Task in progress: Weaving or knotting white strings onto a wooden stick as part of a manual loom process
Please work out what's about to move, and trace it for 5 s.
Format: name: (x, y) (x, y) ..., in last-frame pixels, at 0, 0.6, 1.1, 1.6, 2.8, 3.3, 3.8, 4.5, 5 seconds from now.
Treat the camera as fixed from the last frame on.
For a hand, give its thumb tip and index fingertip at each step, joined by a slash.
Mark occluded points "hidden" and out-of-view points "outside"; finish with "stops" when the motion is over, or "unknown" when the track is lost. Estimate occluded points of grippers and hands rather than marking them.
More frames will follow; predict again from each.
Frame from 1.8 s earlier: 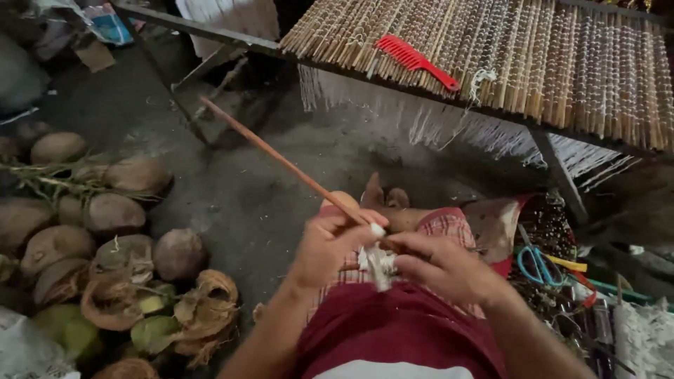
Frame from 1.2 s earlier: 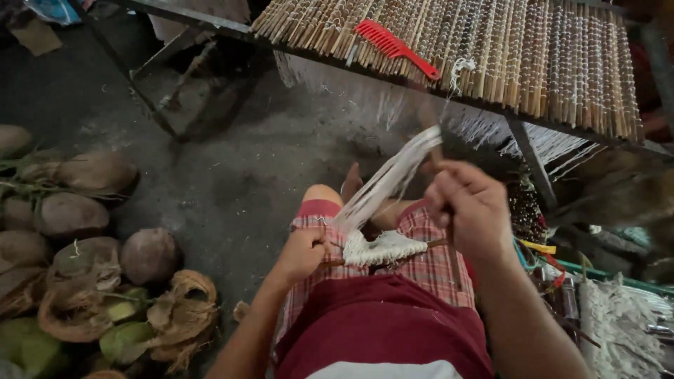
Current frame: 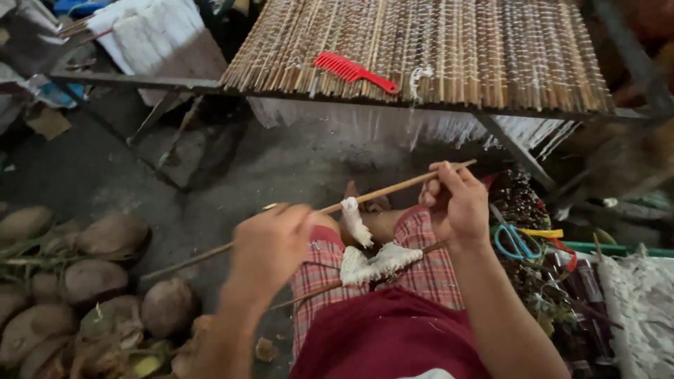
long light wooden stick: (321, 213) (328, 221) (324, 225) (321, 222) (290, 206) (311, 222) (317, 222) (325, 219) (322, 220)
small bunch of white strings: (355, 221) (357, 228) (358, 229) (354, 227) (334, 202) (350, 228) (356, 224) (363, 223) (368, 218)
left hand: (318, 216)/(309, 217) (344, 217)/(325, 239) (348, 216)/(330, 233) (340, 213)/(326, 229) (322, 193)/(293, 221) (339, 210)/(314, 238) (341, 214)/(319, 238) (357, 210)/(324, 222) (358, 212)/(326, 223)
right hand: (443, 162)/(433, 165) (370, 225)/(366, 221) (374, 219)/(370, 217) (386, 205)/(379, 211) (368, 228)/(369, 218) (358, 220)/(358, 221) (380, 214)/(382, 214) (367, 226)/(368, 224) (380, 207)/(381, 210)

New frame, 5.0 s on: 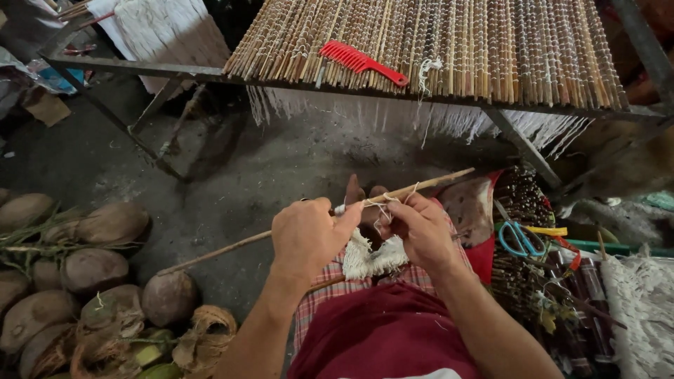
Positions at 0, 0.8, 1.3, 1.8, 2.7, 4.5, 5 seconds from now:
long light wooden stick: (329, 214) (336, 220) (332, 219) (330, 220) (308, 219) hidden hidden
small bunch of white strings: (375, 213) (370, 222) (349, 223) (365, 219) (349, 219) hidden hidden
left hand: (366, 207)/(332, 216) (361, 216)/(334, 241) (360, 215)/(326, 230) (355, 216)/(330, 229) (332, 211)/(313, 218) unknown
right hand: (387, 202)/(388, 205) (370, 227)/(377, 238) (362, 228)/(362, 229) (377, 211)/(377, 222) (401, 199)/(398, 193) unknown

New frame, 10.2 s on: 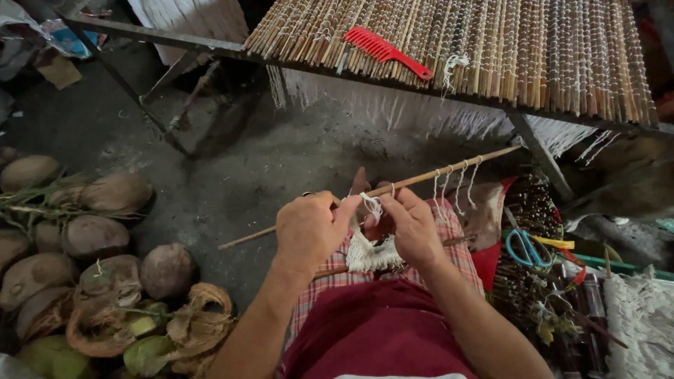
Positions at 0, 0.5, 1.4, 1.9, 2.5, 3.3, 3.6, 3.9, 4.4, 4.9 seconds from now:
long light wooden stick: (366, 196) (366, 195) (363, 197) (363, 197) (352, 173) (366, 188) (364, 188) (364, 190) (363, 189) (314, 145)
small bunch of white strings: (369, 207) (363, 211) (366, 209) (358, 216) (342, 189) (362, 208) (363, 207) (362, 210) (365, 213) (329, 187)
left hand: (355, 197)/(338, 211) (355, 201)/(336, 210) (356, 207)/(332, 215) (353, 205)/(334, 213) (342, 180)/(314, 200) (353, 192)/(331, 214) (352, 195)/(330, 211) (351, 194)/(334, 211) (350, 191)/(331, 212) (316, 145)/(287, 177)
right hand: (381, 196)/(377, 205) (387, 195)/(383, 199) (392, 194)/(388, 197) (377, 208)/(380, 199) (381, 260)/(387, 253) (379, 201)/(375, 201) (380, 197)/(375, 201) (367, 207)/(365, 209) (374, 200)/(368, 211) (368, 233)/(367, 245)

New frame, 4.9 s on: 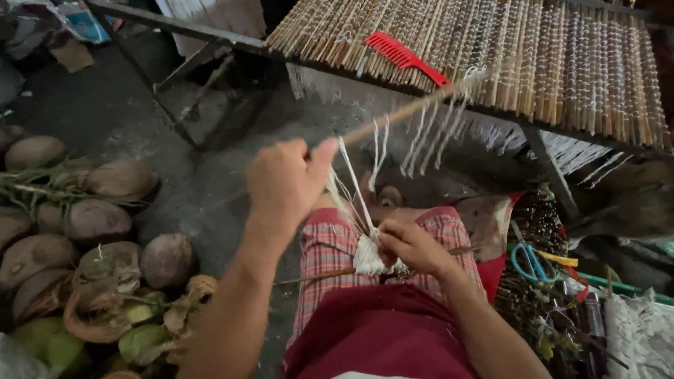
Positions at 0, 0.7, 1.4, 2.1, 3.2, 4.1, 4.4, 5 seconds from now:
long light wooden stick: (337, 144) (334, 156) (384, 192) (384, 191) (387, 194) (382, 196) (371, 194) (372, 194)
small bunch of white strings: (345, 187) (327, 190) (371, 211) (371, 209) (365, 211) (379, 212) stops
dark stick with white string bundle: (372, 259) (390, 256) (379, 258) stops
left hand: (340, 145)/(307, 175) (327, 157)/(295, 185) (372, 198)/(348, 209) (369, 197)/(347, 213) (365, 197)/(352, 209) (369, 206)/(350, 216) (364, 203)/(342, 213) (363, 202)/(345, 215)
right hand: (379, 236)/(377, 248) (420, 266)/(416, 253) (383, 207)/(381, 207) (387, 204)/(382, 210) (362, 226)/(357, 227) (388, 203)/(382, 209) (401, 198)/(395, 203) (387, 207)/(383, 214)

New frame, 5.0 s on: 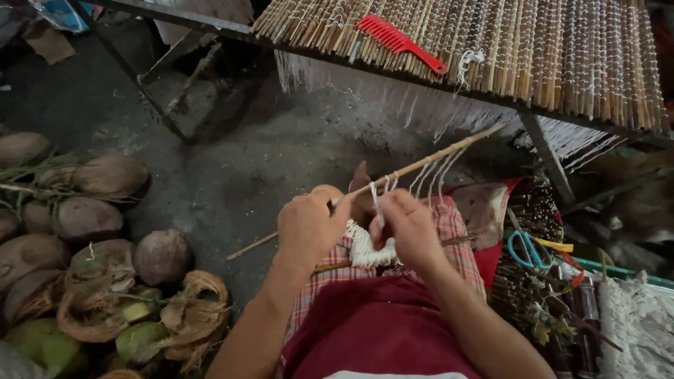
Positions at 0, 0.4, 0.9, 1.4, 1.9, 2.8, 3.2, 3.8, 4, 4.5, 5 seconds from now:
long light wooden stick: (365, 188) (360, 166) (370, 164) (385, 178) (378, 180) (374, 183) (377, 186) (377, 186) (377, 186) (371, 186) (371, 189)
small bunch of white strings: (375, 205) (352, 199) (352, 185) (358, 209) (360, 201) (368, 202) (361, 204) (364, 206) (363, 206) (371, 199) (373, 206)
left hand: (357, 197)/(338, 210) (357, 174)/(320, 207) (355, 173)/(315, 205) (360, 185)/(329, 217) (348, 184)/(329, 216) (358, 194)/(338, 202) (356, 193)/(341, 205) (357, 192)/(343, 207) (354, 190)/(341, 204) (355, 198)/(339, 201) (353, 197)/(341, 202)
right hand: (381, 200)/(378, 208) (350, 235)/(346, 230) (364, 200)/(360, 199) (369, 198)/(361, 194) (371, 193)/(365, 196) (404, 182)/(394, 183) (361, 207)/(362, 205) (369, 210)/(369, 206) (363, 211)/(365, 209) (378, 198)/(376, 204) (406, 184)/(402, 186)

